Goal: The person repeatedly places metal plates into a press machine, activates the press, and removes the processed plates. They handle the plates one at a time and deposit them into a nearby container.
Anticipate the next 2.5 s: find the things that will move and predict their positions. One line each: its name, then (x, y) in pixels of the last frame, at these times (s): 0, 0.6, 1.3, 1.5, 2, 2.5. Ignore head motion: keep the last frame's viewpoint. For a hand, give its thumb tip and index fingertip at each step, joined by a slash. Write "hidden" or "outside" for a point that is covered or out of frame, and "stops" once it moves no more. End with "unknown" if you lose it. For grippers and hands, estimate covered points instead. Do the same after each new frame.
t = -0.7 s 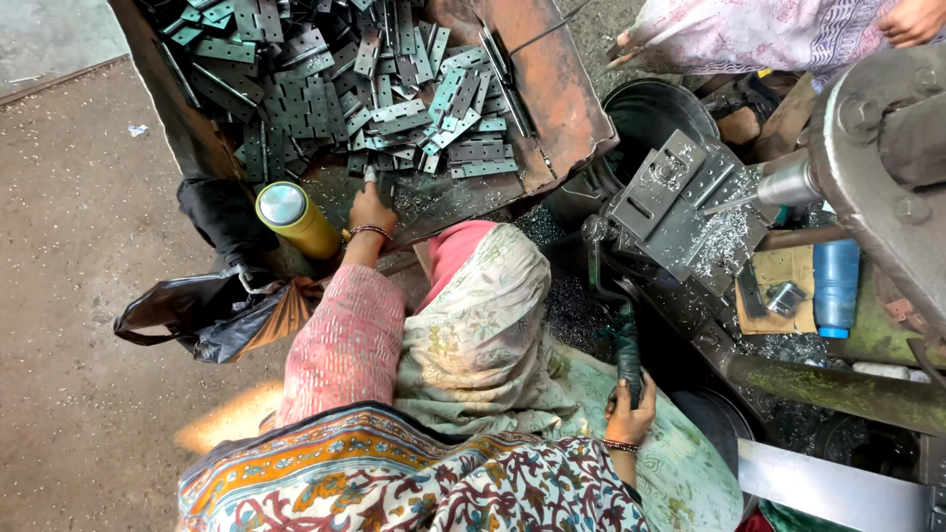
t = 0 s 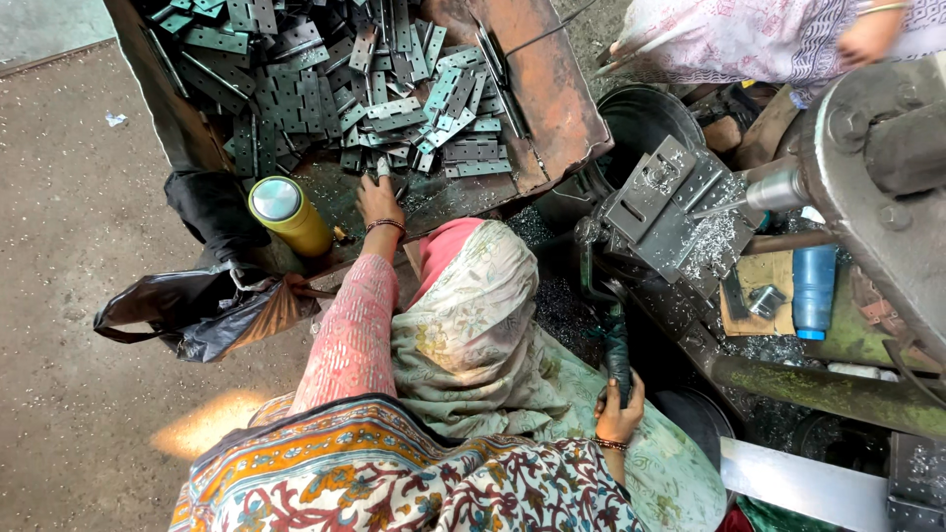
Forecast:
small dark metal hinge plate: hidden hidden (462, 147) (589, 133) (665, 234) (680, 239)
left hand: (388, 204)/(380, 167) (398, 197)/(403, 184) (460, 163)/(444, 124) (573, 157)/(582, 112) (627, 266)/(651, 250) (638, 266)/(682, 266)

